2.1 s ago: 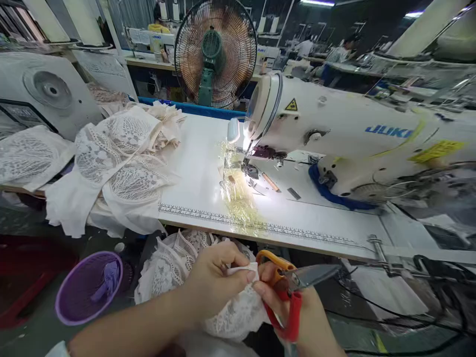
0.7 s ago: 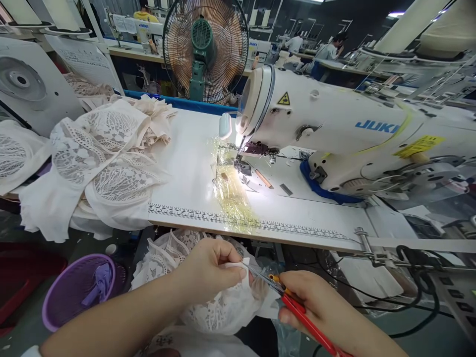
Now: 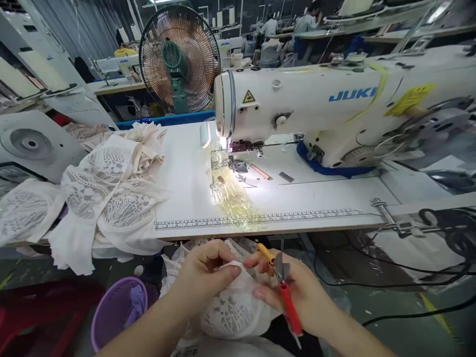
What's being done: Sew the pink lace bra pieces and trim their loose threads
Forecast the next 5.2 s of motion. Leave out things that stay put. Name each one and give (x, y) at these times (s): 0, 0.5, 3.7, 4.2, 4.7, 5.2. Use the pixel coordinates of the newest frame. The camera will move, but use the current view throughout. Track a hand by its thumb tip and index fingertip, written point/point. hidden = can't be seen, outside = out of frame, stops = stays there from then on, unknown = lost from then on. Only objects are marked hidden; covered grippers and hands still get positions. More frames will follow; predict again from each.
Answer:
scissors with red and orange handles: (282, 283) (256, 283) hidden hidden (294, 176) (294, 176)
pink lace bra piece: (234, 302) (221, 304) (207, 257) stops
pink lace bra piece: (97, 178) (97, 178) (97, 178) (98, 177) (44, 185) (122, 216)
left hand: (242, 268)/(237, 271) (235, 267)/(229, 266) (128, 240)/(132, 228) (86, 178)/(79, 176) (5, 123)/(9, 134) (105, 140)/(101, 151)
right hand: (254, 287)/(262, 276) (244, 278)/(251, 279) unknown

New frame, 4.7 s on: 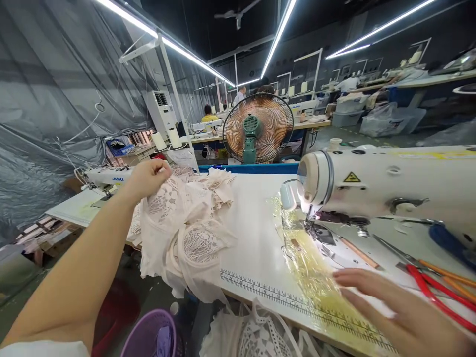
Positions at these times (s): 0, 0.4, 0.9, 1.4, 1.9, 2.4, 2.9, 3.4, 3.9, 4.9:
scissors with red and orange handles: (424, 275) (424, 275) (424, 275) (424, 275) (424, 275) (388, 231) stops
pink lace bra piece: (167, 208) (237, 264) (317, 331) (300, 325) (323, 332) (320, 332) (316, 343) outside outside hidden
small flat grey marking chalk: (405, 268) (405, 268) (405, 268) (405, 268) (405, 268) (405, 268) (422, 273) (402, 336) outside outside
left hand: (172, 173)/(169, 178) (226, 196)/(221, 203) (271, 288)/(277, 276) (276, 307)/(274, 280) (286, 301)/(281, 277) (293, 317)/(287, 291) (292, 324)/(286, 299) (284, 308)/(283, 289) (283, 306)/(283, 287) unknown
right hand: (328, 301)/(319, 291) (274, 269)/(241, 228) outside (292, 254)/(288, 259) outside (400, 241)/(411, 237) (429, 281)/(427, 286) (413, 344)/outside outside outside

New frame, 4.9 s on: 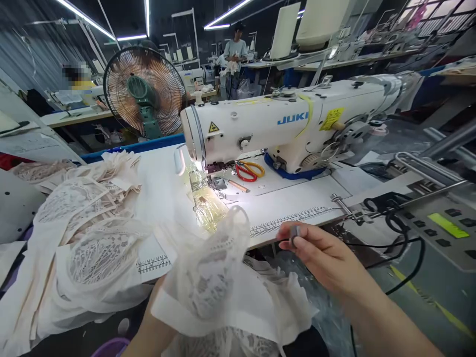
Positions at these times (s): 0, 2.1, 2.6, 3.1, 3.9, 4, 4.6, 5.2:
pink lace bra piece: hidden (161, 278) (166, 273) (186, 302) (185, 315) (181, 322) (170, 271) (186, 281)
small flat grey marking chalk: (294, 236) (223, 252) (225, 250) (214, 268) (217, 277) (218, 281) (222, 242) (215, 282)
right hand: (294, 240)/(293, 248) (216, 268)/(218, 267) (223, 265)/(210, 265) (222, 281)/(208, 289) (224, 293)/(226, 306) (224, 296)/(227, 307) (220, 260)/(218, 261) (225, 280)/(222, 288)

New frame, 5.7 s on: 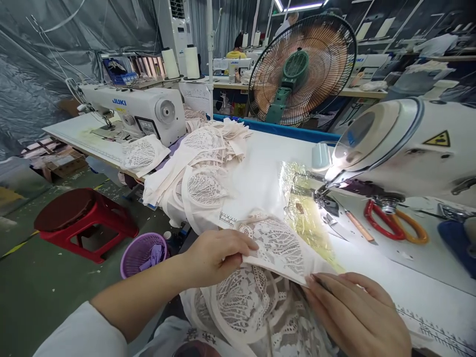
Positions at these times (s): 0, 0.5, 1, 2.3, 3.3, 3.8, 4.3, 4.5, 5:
pink lace bra piece: (277, 250) (280, 240) (289, 237) (284, 238) (316, 232) (288, 226) (280, 286) (272, 281) (268, 278)
small flat grey marking chalk: (318, 282) (325, 271) (331, 261) (347, 275) outside (475, 282) (361, 228) (378, 248) (404, 272)
left hand: (239, 253)/(250, 261) (245, 248)/(261, 250) (249, 240)/(266, 243) (234, 237)/(246, 242) unknown
right hand: (313, 285)/(308, 288) (317, 274)/(311, 275) (324, 270)/(319, 271) (339, 282)/(331, 274) (475, 339)/outside (441, 280)/(433, 273) (349, 242)/(346, 243) (353, 258)/(357, 262) (360, 263)/(361, 258)

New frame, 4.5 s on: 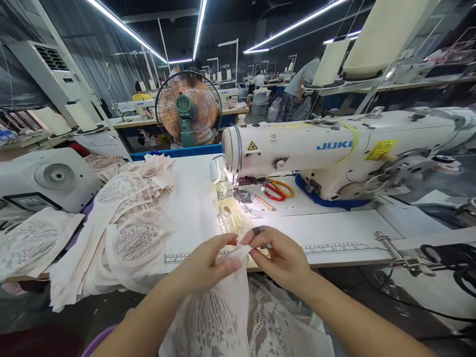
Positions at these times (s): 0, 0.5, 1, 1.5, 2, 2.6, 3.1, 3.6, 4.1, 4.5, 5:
pink lace bra piece: (212, 312) (212, 310) (204, 318) (249, 306) (246, 299) (225, 284) (223, 281) (228, 282) (228, 284) (230, 287) (231, 288)
small flat grey marking chalk: (258, 232) (280, 237) (287, 260) (295, 283) (241, 257) (201, 238) (202, 239) (209, 243) (205, 236) (200, 236) (209, 238)
left hand: (235, 257)/(238, 234) (232, 241)/(225, 223) (211, 214)/(202, 200) (203, 224)/(208, 218) (209, 250)/(211, 241) (203, 258)/(203, 245) stops
right hand: (253, 247)/(252, 251) (261, 246)/(262, 241) unknown

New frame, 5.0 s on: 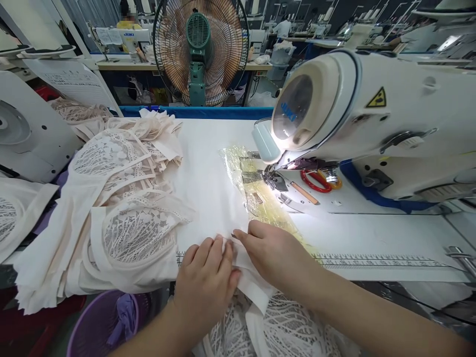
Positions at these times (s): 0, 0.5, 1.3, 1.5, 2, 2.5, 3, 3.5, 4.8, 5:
pink lace bra piece: (279, 317) (281, 319) (283, 336) (283, 336) (288, 332) (291, 330) (288, 323) (273, 314) (283, 317) (286, 318)
small flat grey marking chalk: (235, 235) (236, 238) (237, 243) (234, 241) (246, 248) (261, 257) (279, 268) (240, 235) (251, 247) hidden
left hand: (234, 267)/(232, 245) (235, 265)/(233, 244) (250, 293)/(244, 253) (246, 295)/(244, 253) (242, 292)/(247, 254) (252, 291)/(249, 253) (233, 253)/(230, 241) (246, 277)/(244, 246) (256, 277)/(262, 252) (255, 276)/(261, 254)
right hand: (249, 242)/(244, 249) (256, 249)/(251, 254) (251, 252)/(237, 245) (247, 250)/(237, 244) (284, 263)/(268, 261) (274, 260)/(263, 258) (289, 274)/(283, 286) (254, 243)/(244, 243) (273, 255)/(265, 259) (297, 267)/(290, 273)

